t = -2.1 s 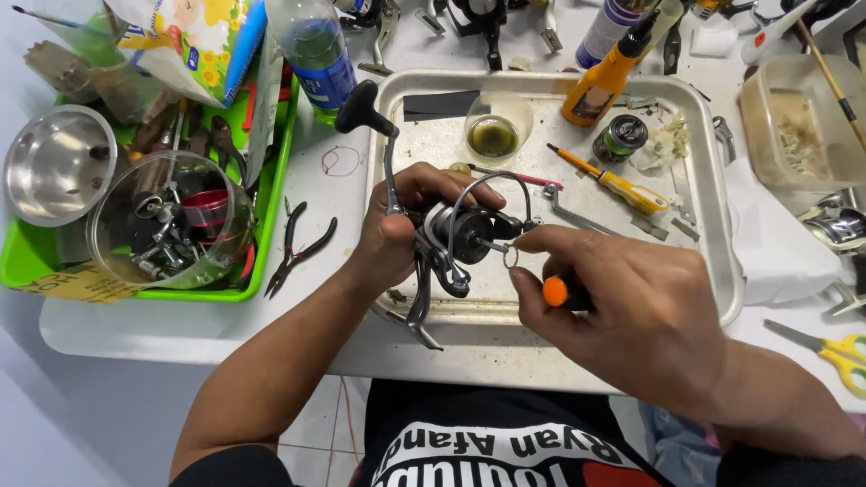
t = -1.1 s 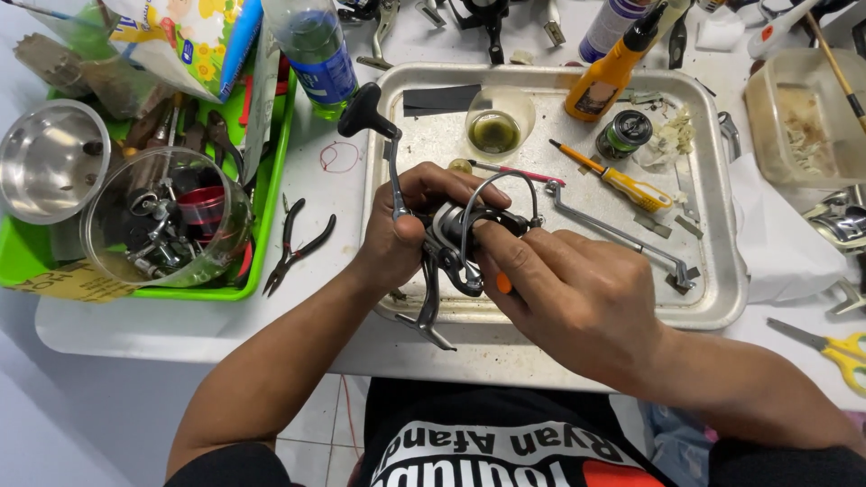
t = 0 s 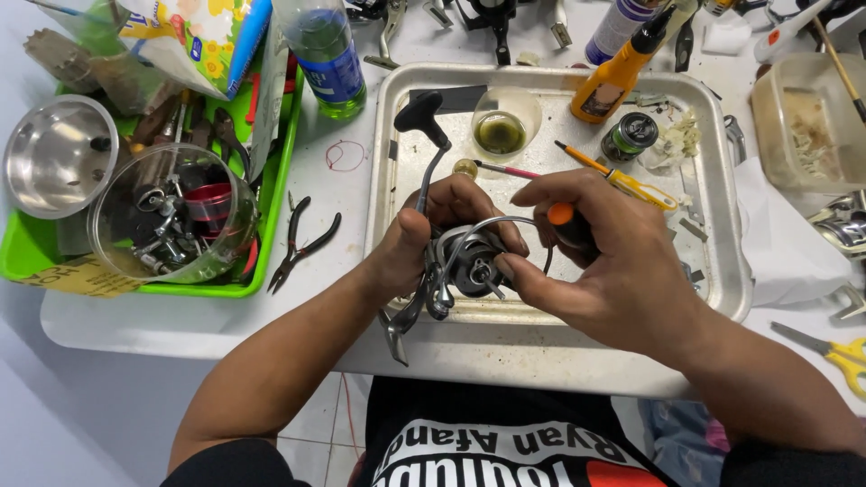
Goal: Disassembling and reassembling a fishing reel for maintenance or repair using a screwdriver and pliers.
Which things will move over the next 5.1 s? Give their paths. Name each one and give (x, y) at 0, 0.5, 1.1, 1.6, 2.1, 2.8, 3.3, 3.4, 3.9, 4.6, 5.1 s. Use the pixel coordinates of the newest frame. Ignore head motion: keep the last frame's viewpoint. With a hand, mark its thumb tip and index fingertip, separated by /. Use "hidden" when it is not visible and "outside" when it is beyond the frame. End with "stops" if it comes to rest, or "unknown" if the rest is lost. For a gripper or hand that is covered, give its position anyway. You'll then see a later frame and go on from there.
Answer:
spinning fishing reel: (457, 260) (453, 244) (461, 239) (452, 243) (444, 225) (441, 225) (442, 228) (441, 229) (437, 226) (441, 231) (445, 240)
black and orange screwdriver: (570, 226) (548, 288) (521, 278) (659, 241) (633, 108) (593, 110) (589, 118) (598, 112) (634, 90) (553, 109) (571, 104)
thin metal retaining ring: (479, 272) (485, 252) (475, 252) (468, 251) (458, 226) (456, 226) (458, 231) (457, 231) (454, 227) (456, 232) (460, 245)
left hand: (407, 222)/(489, 224) (405, 225)/(475, 209) (429, 226)/(482, 207) (391, 200)/(474, 214) (379, 176)/(458, 195) (375, 177)/(457, 195) (377, 179)/(458, 197) (375, 179)/(457, 197) (369, 177)/(453, 194) (401, 171)/(461, 196) (438, 187)/(468, 201)
right hand: (501, 253)/(525, 206) (493, 263)/(504, 248) (502, 249)/(498, 241) (559, 251)/(600, 183) (605, 103)/(605, 105) (583, 117)/(581, 101) (595, 119)/(589, 108) (608, 112)/(600, 96) (615, 80)/(625, 80) (557, 122)/(566, 109) (566, 118)/(575, 96)

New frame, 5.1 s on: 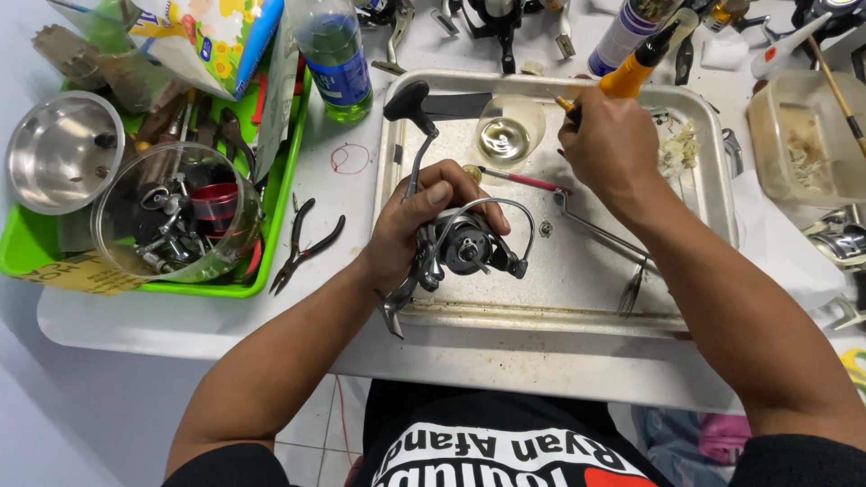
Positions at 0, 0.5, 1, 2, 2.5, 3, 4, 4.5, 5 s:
spinning fishing reel: (453, 245) (490, 281) (494, 287) (480, 268) (486, 267) (488, 262) (478, 257) (483, 251) (484, 249)
black and orange screwdriver: (574, 114) (568, 222) (580, 221) (572, 225) (578, 228) (552, 227) (625, 243) hidden hidden
left hand: (449, 192)/(476, 207) (519, 241)/(526, 243) (529, 243)/(533, 260) (500, 224)/(514, 247) (505, 225)/(518, 247) (509, 220)/(517, 243) (499, 207)/(516, 236) (494, 201)/(511, 228) (495, 201)/(511, 226)
right hand: (568, 128)/(577, 107) (525, 227)/(524, 223) (529, 242)/(527, 225) (553, 240)/(523, 211) (564, 240)/(535, 220) (567, 235)/(535, 213) (602, 233)/(556, 211) (566, 270)/(523, 251) (559, 270)/(519, 250)

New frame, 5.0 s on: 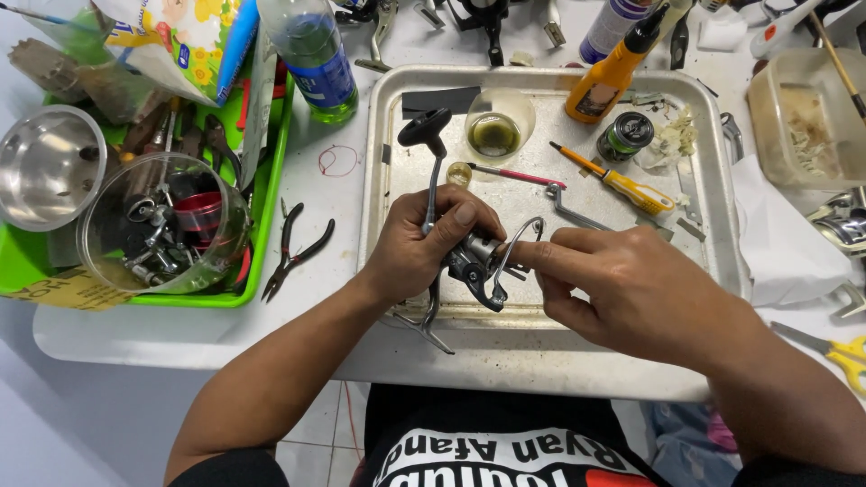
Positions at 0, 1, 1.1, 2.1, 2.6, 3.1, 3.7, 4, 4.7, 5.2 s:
spinning fishing reel: (468, 257) (469, 251) (468, 249) (451, 237) (450, 233) (452, 237) (456, 237) (444, 223) stops
black and orange screwdriver: hidden (556, 262) (559, 259) (556, 247) (555, 240) (557, 230) (552, 219) (545, 209) (547, 215) (545, 223)
left hand: (476, 207)/(495, 232) (473, 213)/(490, 219) (470, 212)/(489, 219) (442, 179)/(471, 208) (438, 171)/(473, 205) (441, 168)/(474, 211) (461, 188)/(471, 210) (443, 167)/(455, 194) (447, 169)/(457, 196) (452, 172)/(462, 200)
right hand: (548, 274)/(505, 255) (540, 276)/(543, 245) (550, 272)/(545, 250) (558, 279)/(565, 229) (547, 275)/(609, 241) (559, 249)/(602, 213) (557, 221)/(599, 219) (549, 226)/(580, 191) (556, 225)/(582, 189) (546, 234)/(578, 222)

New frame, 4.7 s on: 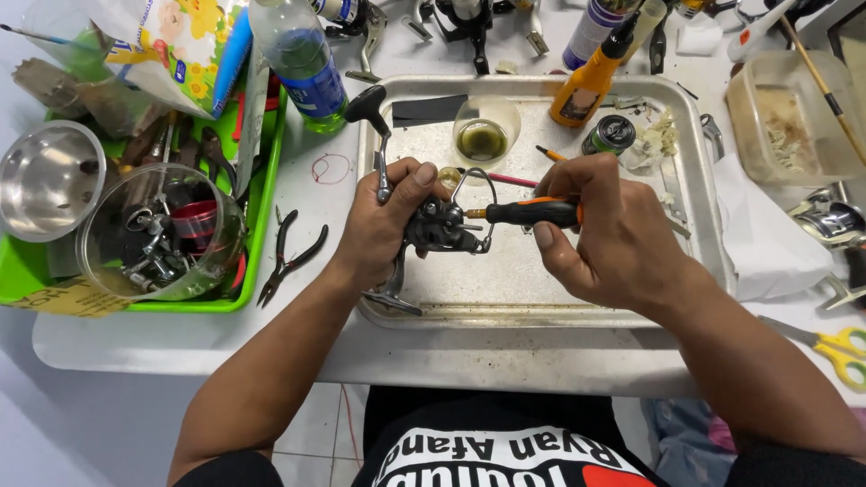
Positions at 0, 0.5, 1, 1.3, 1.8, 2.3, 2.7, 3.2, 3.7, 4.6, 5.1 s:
spinning fishing reel: (434, 225) (437, 228) (433, 244) (434, 257) (395, 182) (425, 215) (451, 240) (408, 202) (413, 212) (470, 244) (444, 217)
black and orange screwdriver: (530, 212) (529, 221) (638, 205) (678, 203) (632, 177) (641, 193) (571, 238) (578, 243) (573, 222) (542, 254) (573, 194)
thin metal retaining ring: hidden hidden (445, 250) (442, 265) (403, 171) (435, 211) (463, 244) (419, 196) (425, 208) hidden hidden
left hand: (433, 171)/(445, 197) (438, 174)/(449, 201) (416, 169)/(456, 217) (411, 177)/(458, 234) (343, 134)/(404, 151) (404, 179)/(432, 167) (417, 181)/(483, 162) (314, 190)/(429, 114) (312, 210)/(437, 124) (454, 229)/(484, 209) (407, 186)/(454, 183)
right hand: (539, 222)/(563, 187) (529, 231)/(561, 219) (682, 204)/(658, 196) (714, 201)/(700, 172) (649, 152)/(640, 151) (638, 150)/(623, 162) (569, 231)/(551, 236) (575, 239)/(556, 258) (561, 197)/(549, 212) (497, 255)/(507, 241) (543, 205)/(547, 195)

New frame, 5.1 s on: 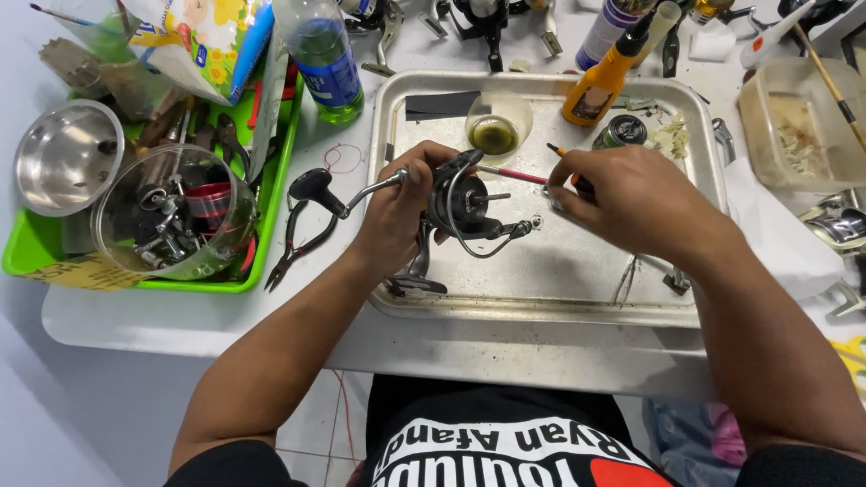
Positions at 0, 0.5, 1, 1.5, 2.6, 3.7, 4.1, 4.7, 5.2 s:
spinning fishing reel: (455, 203) (455, 203) (454, 204) (453, 204) (454, 208) (464, 211) (477, 219) stops
black and orange screwdriver: (583, 188) hidden hidden hidden hidden hidden (599, 204) (590, 211) (591, 211)
small metal gear washer: (537, 222) (537, 222) (537, 222) (533, 220) (534, 219) (545, 201) (547, 203) (536, 208) (537, 208)
left hand: (420, 168)/(466, 171) (414, 158)/(470, 169) (412, 158)/(468, 169) (409, 159)/(468, 168) (410, 163)/(468, 170) (430, 160)/(480, 178) (448, 166)/(489, 185) (451, 165)/(500, 200) (452, 171)/(489, 193)
right hand: (553, 198)/(556, 190) (551, 230)/(548, 214) (552, 225)/(549, 215) (550, 226)/(548, 217) (552, 232)/(548, 213) (554, 220)/(558, 197) (552, 224)/(554, 195) (540, 227)/(546, 200) (543, 229)/(548, 200)

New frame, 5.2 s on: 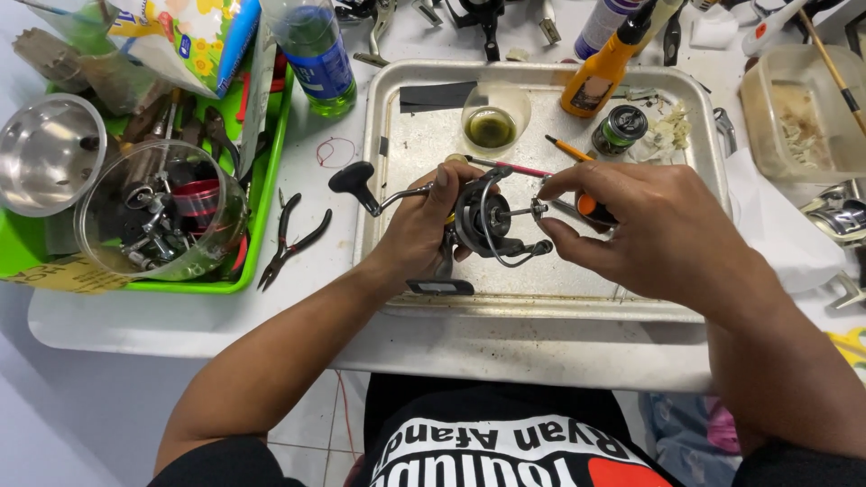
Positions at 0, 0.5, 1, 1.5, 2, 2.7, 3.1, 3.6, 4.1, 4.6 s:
spinning fishing reel: (476, 219) (480, 215) (480, 215) (483, 220) (484, 222) (475, 256) (469, 264) (480, 258) (492, 234) (481, 228)
black and orange screwdriver: (593, 208) (598, 205) (597, 207) (591, 213) (578, 219) (577, 238) (564, 257) (567, 252) (586, 235) (575, 231)
small metal gear washer: (539, 208) (544, 202) (535, 206) (531, 213) (519, 218) (497, 252) (491, 263) (503, 254) (517, 234) (522, 225)
left hand: (449, 167)/(487, 189) (467, 207)/(480, 181) (463, 204)/(480, 182) (465, 211)/(482, 185) (466, 213)/(483, 186) (468, 213)/(499, 214) (458, 212)/(499, 232) (477, 228)/(505, 218) (495, 234)/(492, 201) (513, 257)/(514, 198)
right hand: (543, 227)/(548, 196) (548, 226)/(552, 199) (543, 231)/(548, 199) (543, 223)/(543, 208) (531, 230)/(533, 214) (520, 263)/(521, 222) (507, 277)/(500, 242) (517, 263)/(503, 241) (532, 237)/(534, 226) (534, 231)/(536, 221)

